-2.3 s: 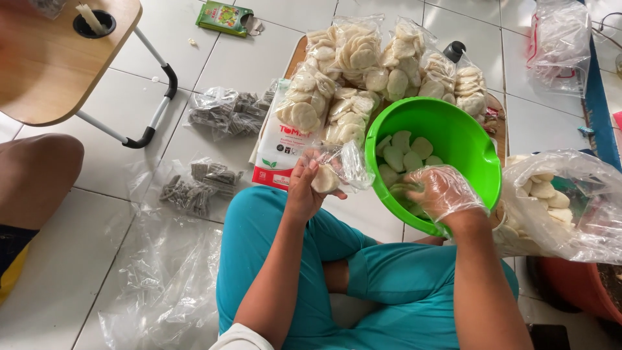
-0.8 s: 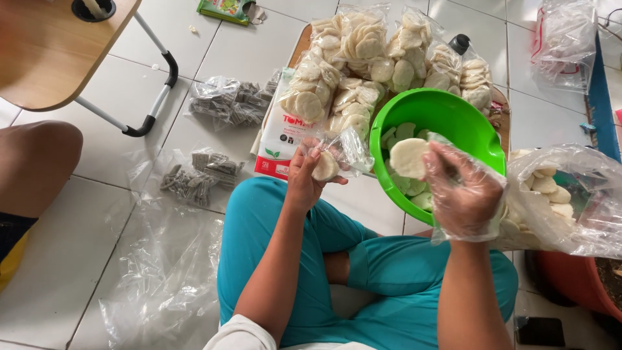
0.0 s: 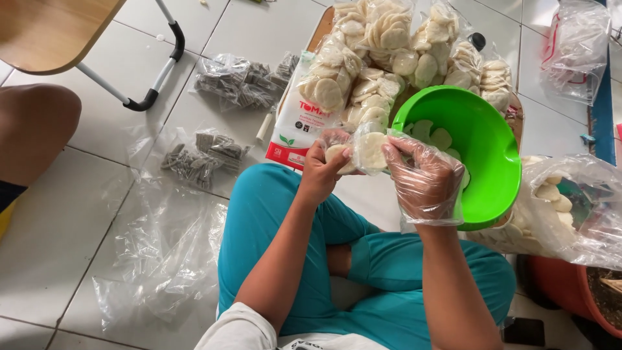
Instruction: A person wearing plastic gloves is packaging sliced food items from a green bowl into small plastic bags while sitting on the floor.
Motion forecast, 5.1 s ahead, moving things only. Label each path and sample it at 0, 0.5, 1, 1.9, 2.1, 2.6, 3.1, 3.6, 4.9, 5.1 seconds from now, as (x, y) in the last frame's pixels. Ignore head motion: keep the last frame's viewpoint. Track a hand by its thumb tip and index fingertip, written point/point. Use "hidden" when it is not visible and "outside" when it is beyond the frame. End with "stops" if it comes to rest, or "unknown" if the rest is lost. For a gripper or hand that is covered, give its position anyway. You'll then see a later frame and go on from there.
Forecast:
small clear plastic bag with slices: (354, 154) (353, 156) (345, 159) (350, 158) (352, 161) (357, 160) (354, 164) (361, 175) (368, 177) (368, 165)
round white food slice: (372, 151) (348, 153) (347, 156) (346, 160) (347, 161) (352, 165) (344, 168) (345, 176) (350, 179) (347, 170)
left hand: (346, 151)/(343, 138) (352, 156)/(345, 137) (337, 148)/(342, 136) (335, 144)/(339, 140) (350, 151)/(350, 147) (343, 153)/(348, 141) (346, 166)/(354, 138) (341, 153)/(344, 152) (358, 171)/(362, 150) (353, 167)/(357, 138)
right hand: (385, 139)/(390, 138) (364, 153)/(366, 155) (333, 180)/(347, 155) (346, 183)/(362, 151) (345, 183)/(362, 153) (366, 168)/(380, 167) (360, 171)/(377, 174) (396, 175)/(393, 166) (426, 157)/(438, 139) (448, 164)/(457, 141)

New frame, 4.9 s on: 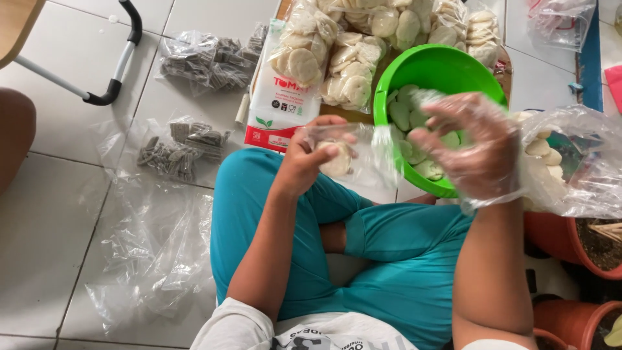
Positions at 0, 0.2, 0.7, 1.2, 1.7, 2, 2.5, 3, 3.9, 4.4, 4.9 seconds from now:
small clear plastic bag with slices: (353, 154) (352, 141) (357, 129) (352, 124) (363, 121) (366, 121) (361, 120) stops
round white food slice: (334, 158) (330, 149) (335, 141) (330, 135) (344, 133) (348, 132) (344, 131) stops
cracked white food slice: hidden hidden hidden (426, 126) (481, 118) (501, 107) (494, 104) (492, 105) (491, 107) (492, 107) (449, 123)
left hand: (341, 149)/(345, 125) (336, 145)/(338, 112) (343, 147)/(335, 99) (338, 144)/(326, 95) (353, 140)/(344, 101) (360, 150)/(343, 96) (361, 146)/(347, 106) (358, 145)/(342, 104) (360, 145)/(344, 105) (360, 146)/(345, 106) (360, 152)/(343, 106)
right hand: (413, 127)/(425, 106) (437, 131)/(445, 105) (417, 153)/(417, 135) (434, 130)/(438, 125) (494, 123)/(488, 118) (511, 115)/(508, 109) (505, 109)/(501, 107) (502, 111)/(499, 108) (501, 112)/(497, 110) (503, 112)/(499, 110) (458, 131)/(461, 132)

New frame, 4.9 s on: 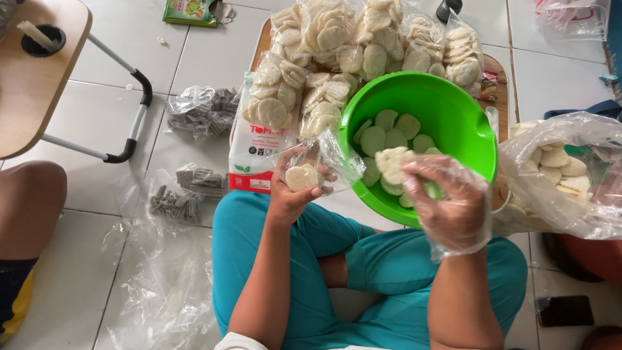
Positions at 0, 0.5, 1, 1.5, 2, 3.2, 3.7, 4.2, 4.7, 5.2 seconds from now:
small clear plastic bag with slices: (321, 166) (317, 188) (309, 195) (314, 196) (318, 200) (312, 209) (312, 210) (314, 190) (306, 172) (315, 206)
round white food slice: (302, 178) (297, 195) (290, 199) hidden hidden hidden hidden hidden hidden hidden
cracked white food slice: (395, 164) (351, 180) (318, 196) (313, 202) (313, 204) (310, 216) hidden hidden hidden hidden
left hand: (322, 195)/(303, 151) (319, 213)/(301, 165) (313, 219)/(302, 170) (297, 196)/(314, 181) (304, 205)/(313, 175) (266, 195)/(305, 169) (289, 196)/(300, 169) (308, 207)/(300, 167) (289, 195)/(283, 162) (322, 222)/(311, 201)
right hand: (406, 170)/(406, 173) (365, 181)/(363, 170) (341, 193)/(332, 178) (336, 200)/(334, 182) (338, 192)/(334, 181) (319, 223)/(342, 225) (309, 230)/(322, 220) (337, 198)/(350, 201) (387, 164)/(393, 154) (363, 213)/(339, 167)

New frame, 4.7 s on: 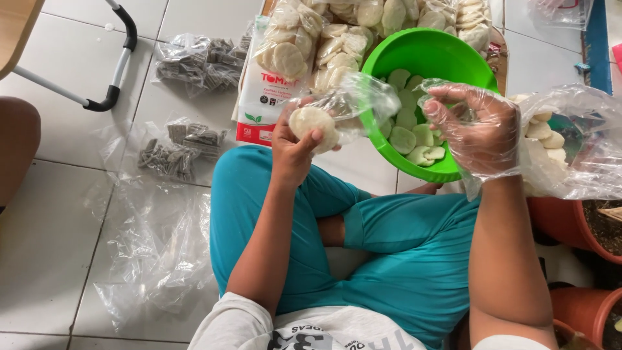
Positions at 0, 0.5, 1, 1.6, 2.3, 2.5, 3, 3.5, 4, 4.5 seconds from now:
small clear plastic bag with slices: (338, 113) (358, 139) (367, 140) (367, 130) (366, 116) (363, 112) (388, 108) (388, 123) (400, 128) (399, 122)
left hand: (321, 134)/(311, 102) (357, 160)/(350, 136) (353, 169)/(352, 145) (342, 155)/(339, 137) (343, 152)/(336, 132) (342, 148)/(333, 136) (344, 146)/(335, 127) (339, 141)/(334, 130) (339, 151)/(339, 139) (309, 139)/(289, 87)
right hand: (427, 103)/(432, 93) (406, 146)/(397, 92) (414, 124)/(416, 105) (433, 111)/(433, 77) (453, 100)/(453, 81) (441, 103)/(448, 72) (475, 71)/(505, 27) (530, 72)/(541, 9) (499, 96)/(484, 78) (527, 70)/(485, 81)

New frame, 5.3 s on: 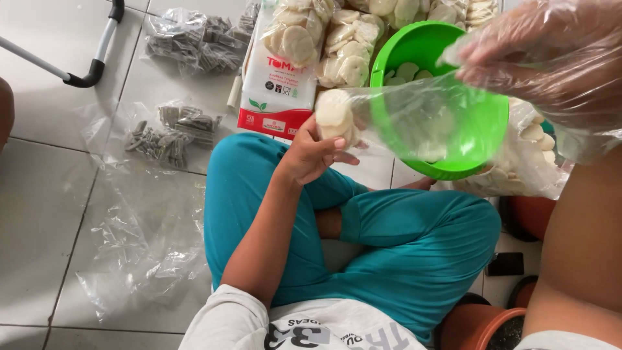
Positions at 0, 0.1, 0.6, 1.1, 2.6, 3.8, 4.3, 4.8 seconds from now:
small clear plastic bag with slices: (406, 119) (404, 107) (378, 73) (372, 70) (382, 89) (366, 102) (364, 112) (367, 112)
smooth oval white food slice: hidden hidden hidden hidden (461, 78) (372, 100) (361, 125) (364, 126)
left hand: (342, 144)/(350, 112) (342, 139)/(342, 106) (349, 136)/(307, 81) (344, 129)/(298, 82) (349, 131)/(324, 94) (342, 138)/(346, 104) (334, 133)/(353, 110) (329, 124)/(351, 110)
right hand: (463, 75)/(466, 58) (481, 65)/(477, 27) (408, 135)/(412, 116) (415, 133)/(413, 125) (491, 78)/(482, 71) (374, 115)/(386, 83) (377, 123)/(378, 117) (378, 130)/(379, 113)

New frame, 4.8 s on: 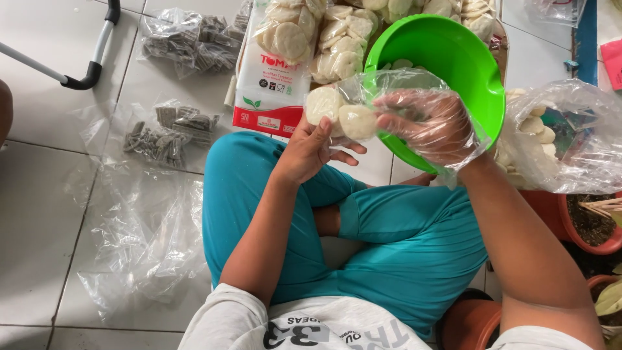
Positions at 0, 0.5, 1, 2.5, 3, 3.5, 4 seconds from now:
small clear plastic bag with slices: (362, 107) (363, 114) (374, 126) (375, 128) (387, 114) (386, 107) (349, 71)
smooth oval white food slice: (358, 122) (349, 125) (356, 143) hidden hidden hidden hidden
left hand: (324, 121)/(346, 106) (325, 124)/(358, 114) (316, 116)/(335, 94) (338, 136)/(329, 87) (367, 180)/(352, 107) (363, 159)/(349, 110) (315, 123)/(306, 88)
right hand: (372, 126)/(373, 108) (374, 125)/(368, 117) (393, 148)/(400, 118) (383, 173)/(373, 133) (396, 122)/(396, 92) (412, 102)/(411, 93) (464, 66)/(463, 57)

